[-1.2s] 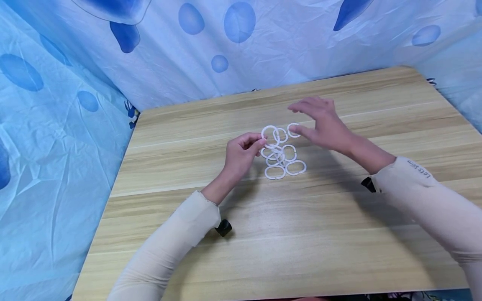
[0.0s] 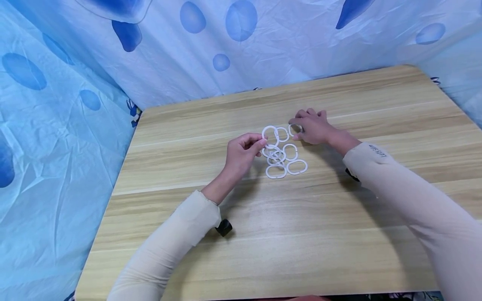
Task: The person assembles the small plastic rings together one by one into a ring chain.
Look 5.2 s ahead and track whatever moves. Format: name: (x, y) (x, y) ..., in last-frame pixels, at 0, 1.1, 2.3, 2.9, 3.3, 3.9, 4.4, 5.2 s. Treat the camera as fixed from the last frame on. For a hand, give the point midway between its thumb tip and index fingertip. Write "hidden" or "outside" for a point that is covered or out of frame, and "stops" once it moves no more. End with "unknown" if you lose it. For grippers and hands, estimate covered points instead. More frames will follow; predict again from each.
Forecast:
white plastic ring: (295, 130) (300, 125) (283, 129) (280, 130) (278, 130) (274, 135) (271, 128) (267, 131)
right hand: (288, 129) (294, 125) (280, 126) (277, 127) (276, 126) (272, 131) (274, 124) (288, 124)

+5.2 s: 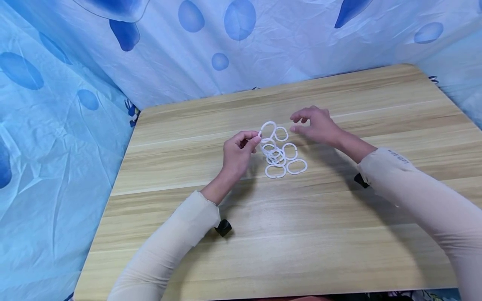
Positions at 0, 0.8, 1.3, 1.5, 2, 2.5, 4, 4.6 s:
white plastic ring: (281, 134) (281, 134) (281, 134) (281, 134) (281, 134) (282, 133) (287, 122) (283, 111)
right hand: (288, 123) (282, 128) (274, 133) (273, 134) (274, 135) (276, 131) (281, 122) (277, 112)

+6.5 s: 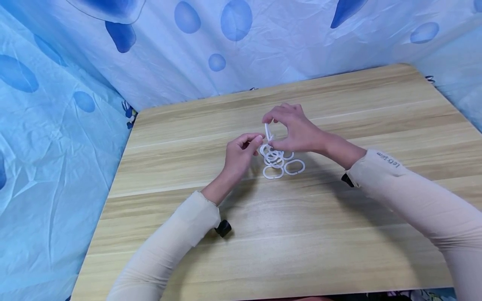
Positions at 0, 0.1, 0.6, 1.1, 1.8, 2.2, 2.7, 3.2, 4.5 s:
white plastic ring: (286, 153) (286, 153) (286, 153) (286, 153) (286, 153) (286, 153) (287, 151) (290, 148) (276, 123)
right hand: (263, 134) (263, 134) (261, 136) (274, 115) (282, 139) (280, 151) (280, 152) (285, 150) (273, 120)

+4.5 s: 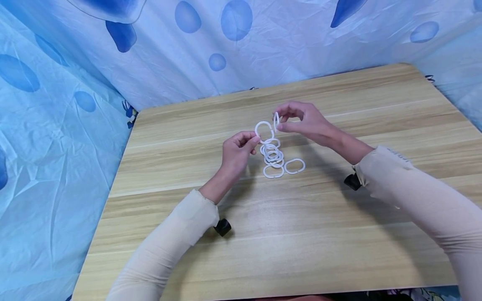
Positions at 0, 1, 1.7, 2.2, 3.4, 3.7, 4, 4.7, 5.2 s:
white plastic ring: (264, 132) (263, 130) (267, 138) hidden (263, 141) stops
white plastic ring: (276, 122) (268, 127) (268, 128) (268, 130) (260, 126) stops
right hand: (273, 120) (265, 125) (265, 125) (265, 129) (292, 159) (291, 169) (291, 171) (292, 167) (293, 165)

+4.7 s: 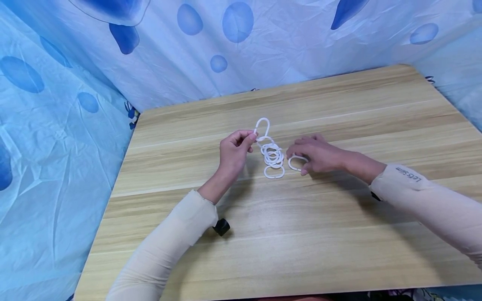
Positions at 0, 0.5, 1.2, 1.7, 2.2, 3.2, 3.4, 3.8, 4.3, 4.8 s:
white plastic ring chain: (272, 152) (272, 152) (272, 153) (274, 154) (274, 154) (275, 154) (276, 155) (275, 156) (280, 163) (280, 162)
white plastic ring: (262, 128) (263, 128) (266, 132) (270, 135) (273, 136) hidden hidden hidden hidden hidden
white plastic ring: (298, 163) (300, 162) (300, 140) (292, 121) (284, 120) (279, 131) (280, 131) (276, 136) hidden hidden
left hand: (252, 133) (253, 133) (256, 136) (260, 140) (263, 140) (261, 138) (259, 135) (265, 140) (269, 151) (267, 152)
right hand: (293, 167) (294, 166) (294, 142) (286, 122) (277, 122) (274, 130) (275, 131) (272, 136) (273, 143) (291, 162)

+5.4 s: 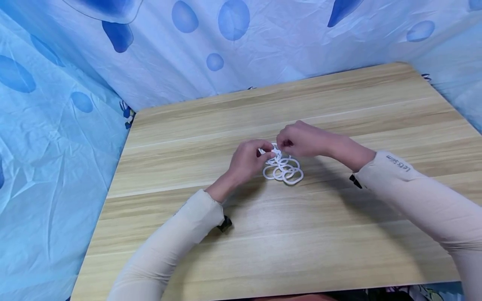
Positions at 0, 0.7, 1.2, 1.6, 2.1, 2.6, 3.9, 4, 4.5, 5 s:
white plastic ring chain: (279, 163) (276, 161) (276, 154) (275, 154) (268, 148) (267, 147) (265, 145) (266, 145) (267, 147) (269, 148)
white plastic ring: hidden hidden (284, 144) (273, 139) (259, 125) (259, 124) (259, 124) (259, 124) (260, 128) (267, 132)
white plastic ring: (273, 172) (273, 172) (273, 172) (273, 172) (273, 172) (273, 172) (279, 165) (281, 161) (287, 128) (280, 117)
left hand: (270, 152) (269, 159) (270, 156) (264, 144) (251, 129) (251, 128) (250, 128) (250, 128) (253, 131) (259, 136)
right hand: (282, 151) (289, 162) (282, 140) (276, 133) (276, 162) (269, 172) (275, 168) (277, 163) (284, 129) (278, 119)

